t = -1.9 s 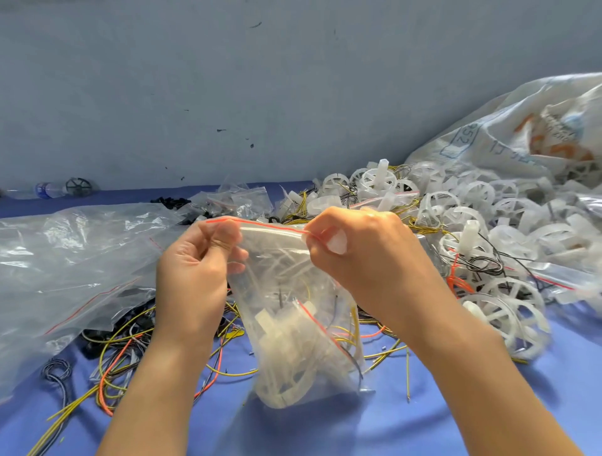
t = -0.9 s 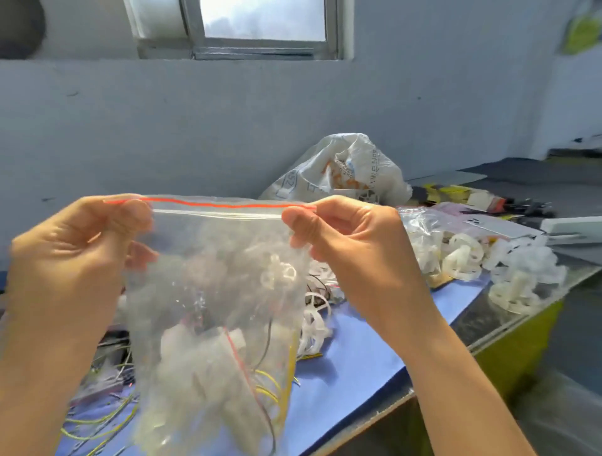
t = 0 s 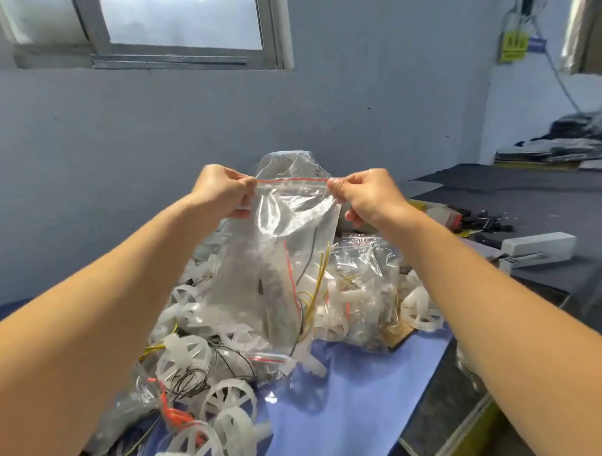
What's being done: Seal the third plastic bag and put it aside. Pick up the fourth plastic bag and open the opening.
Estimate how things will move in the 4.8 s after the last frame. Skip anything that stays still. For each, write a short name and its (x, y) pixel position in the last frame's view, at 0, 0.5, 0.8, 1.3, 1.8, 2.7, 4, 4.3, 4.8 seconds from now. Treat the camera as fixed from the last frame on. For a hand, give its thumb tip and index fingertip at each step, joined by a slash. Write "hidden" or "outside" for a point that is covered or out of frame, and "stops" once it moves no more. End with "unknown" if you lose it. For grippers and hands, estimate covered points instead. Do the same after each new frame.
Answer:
clear zip bag filled with white plastic parts: (285, 259) (280, 283) stops
left hand: (254, 184)/(259, 190) (284, 252)/(291, 252) (115, 310)/(122, 316) outside outside outside outside outside outside
right hand: (328, 179)/(330, 195) (293, 235)/(280, 220) (112, 294)/(112, 278) outside outside outside (108, 433)/(110, 425) (101, 440)/(112, 400) outside

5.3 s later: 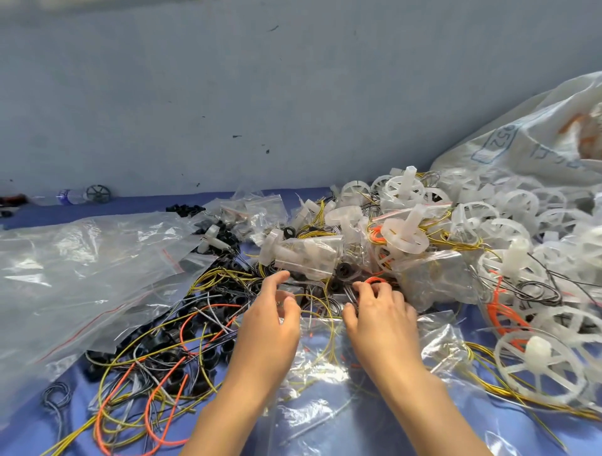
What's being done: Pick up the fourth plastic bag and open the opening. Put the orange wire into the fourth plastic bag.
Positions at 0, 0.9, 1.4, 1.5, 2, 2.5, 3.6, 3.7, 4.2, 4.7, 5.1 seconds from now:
clear zip bag: (362, 390) (362, 390) (362, 390) (362, 390) (362, 390) (362, 390) (377, 388) (378, 392) (385, 380) (380, 388) (380, 388)
coiled orange wire: (374, 281) (266, 290) (272, 297) (273, 299) (281, 306) (215, 326) (304, 419) (317, 429) (348, 446) (342, 424) (342, 424)
left hand: (291, 296)/(294, 272) (253, 282)/(278, 280) (256, 285)/(265, 282) (258, 286)/(266, 282) (248, 287)/(257, 290) (192, 302)/(201, 307) (290, 354)/(288, 378) (296, 366)/(287, 390) (308, 370)/(298, 391) (236, 306)/(247, 299) (267, 309)/(265, 314)
right hand: (350, 297)/(356, 283) (291, 287)/(283, 270) (302, 289)/(286, 286) (303, 291)/(289, 294) (316, 294)/(306, 297) (301, 324)/(273, 320) (291, 327)/(278, 333) (293, 328)/(278, 335) (302, 334)/(285, 345) (296, 331)/(271, 344) (309, 318)/(286, 326)

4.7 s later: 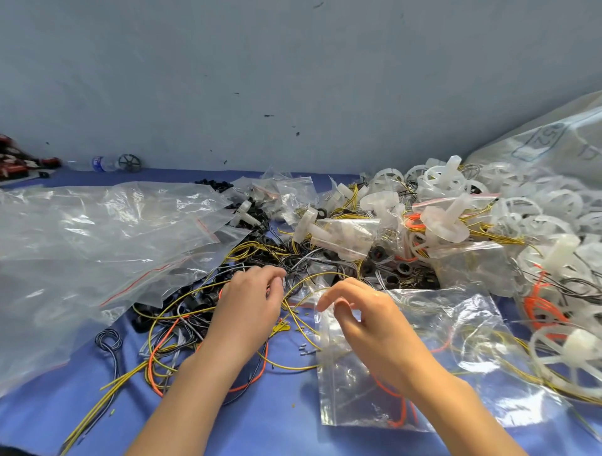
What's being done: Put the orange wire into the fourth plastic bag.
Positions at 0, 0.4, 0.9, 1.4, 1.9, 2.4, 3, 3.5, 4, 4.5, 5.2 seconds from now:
clear zip bag: (423, 357) (423, 357) (423, 357) (423, 357) (423, 357) (423, 357) (423, 357) (423, 357) (432, 363) (438, 357) (449, 352)
coiled black wire: hidden (293, 273) (260, 228) (275, 229) (332, 267) (339, 273) (349, 273) (303, 285) (298, 332) (332, 334) (385, 358)
left hand: (278, 276)/(286, 270) (305, 283)/(300, 287) (266, 252)/(274, 226) (268, 267)/(277, 228) (313, 285)/(333, 260) (344, 298)/(324, 253) (337, 305)/(317, 316) (280, 307)/(273, 322) (266, 338)/(264, 356) (319, 331)/(316, 342) (360, 366)/(371, 370)
right hand: (339, 303)/(317, 312) (350, 293)/(331, 297) (354, 282)/(332, 276) (340, 259)/(326, 257) (342, 262)/(335, 277) (351, 267)/(343, 279) (364, 262)/(352, 276) (348, 282)/(333, 277) (328, 328)/(309, 333) (345, 307)/(335, 315) (344, 321)/(331, 330)

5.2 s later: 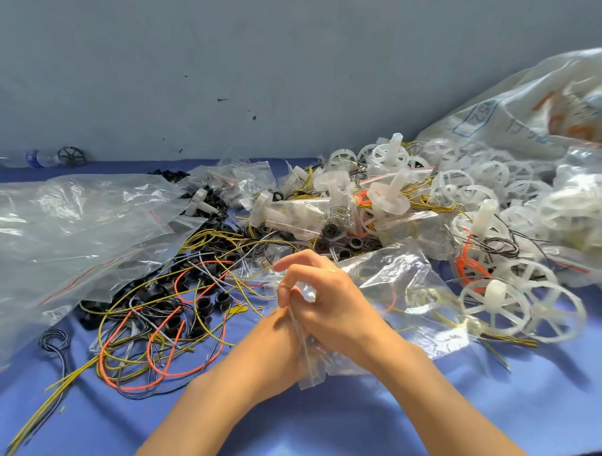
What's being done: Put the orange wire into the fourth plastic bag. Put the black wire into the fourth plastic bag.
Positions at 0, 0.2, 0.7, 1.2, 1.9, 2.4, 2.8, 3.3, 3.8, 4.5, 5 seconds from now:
clear zip bag: (381, 310) (384, 317) (378, 324) stops
coiled black wire: (311, 325) (321, 331) (346, 345) stops
coiled yellow wire: (209, 240) (209, 240) (209, 240) (209, 240) (209, 240) (209, 240) (209, 240) (217, 238) (167, 165) (278, 234) (288, 246)
left hand: (313, 335)/(324, 337) (349, 334)/(362, 336) (250, 282)/(281, 281) (221, 263)/(241, 254) (242, 252)/(248, 242) (237, 259)/(249, 246) (172, 235)/(180, 231) (202, 243)/(197, 250) (160, 167)/(183, 181) (250, 208)/(193, 200) (266, 260)/(278, 270)
right hand: (294, 295)/(280, 304) (316, 267)/(297, 270) (367, 235)/(348, 231) (300, 286)/(284, 266) (313, 272)/(295, 259) (364, 218)/(356, 203) (350, 224)/(340, 210) (342, 227)/(330, 215) (323, 234)/(309, 223) (294, 241)/(283, 253) (303, 235)/(302, 244)

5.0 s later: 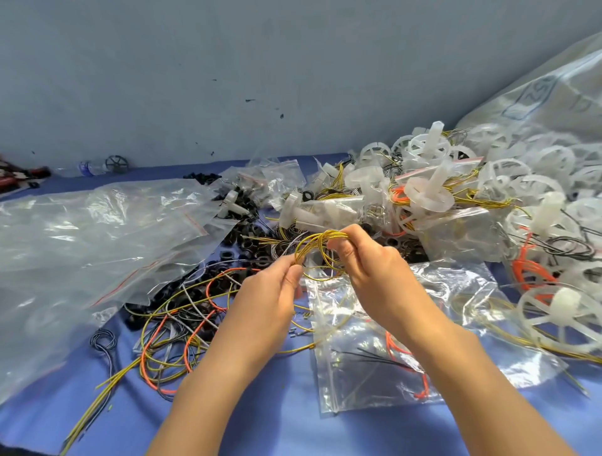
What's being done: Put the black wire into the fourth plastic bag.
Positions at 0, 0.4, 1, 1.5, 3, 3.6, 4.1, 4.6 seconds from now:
coiled yellow wire: (320, 250) (308, 258) (309, 226) (315, 217) (310, 214) (287, 239) (276, 288) (352, 346)
left hand: (297, 265)/(309, 274) (261, 248)/(274, 249) (267, 234)/(287, 240) (274, 238)/(294, 245) (272, 223)/(295, 232) (262, 263)/(282, 275) (243, 296)/(260, 292) (322, 328)/(336, 347)
right hand: (335, 238)/(334, 247) (340, 247)/(334, 265) (323, 248)/(312, 265) (351, 220)/(329, 226) (307, 236)/(291, 236) (339, 255)/(320, 240) (321, 305)/(309, 316) (328, 290)/(311, 295)

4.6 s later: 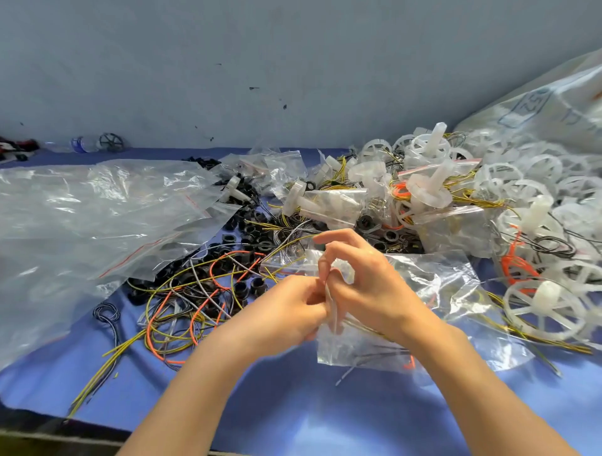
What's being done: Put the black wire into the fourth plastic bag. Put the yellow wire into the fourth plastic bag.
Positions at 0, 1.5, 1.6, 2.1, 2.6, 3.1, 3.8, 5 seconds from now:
coiled yellow wire: (357, 324) (397, 356) stops
small black plastic ring: hidden hidden hidden (255, 287) (306, 307) (369, 331) stops
left hand: (326, 309)/(340, 327) (240, 262)/(252, 263) (256, 272)/(261, 272) (265, 278)/(258, 274) (339, 293)/(341, 293) (300, 263)/(317, 262) (349, 301)/(358, 296) (325, 232)/(334, 228)
right hand: (333, 274)/(320, 277) (323, 279)/(288, 274) (327, 282)/(288, 277) (328, 289)/(320, 305) (347, 270)/(339, 281) (358, 254)/(335, 243) (400, 222)/(403, 203) (395, 247)/(390, 227)

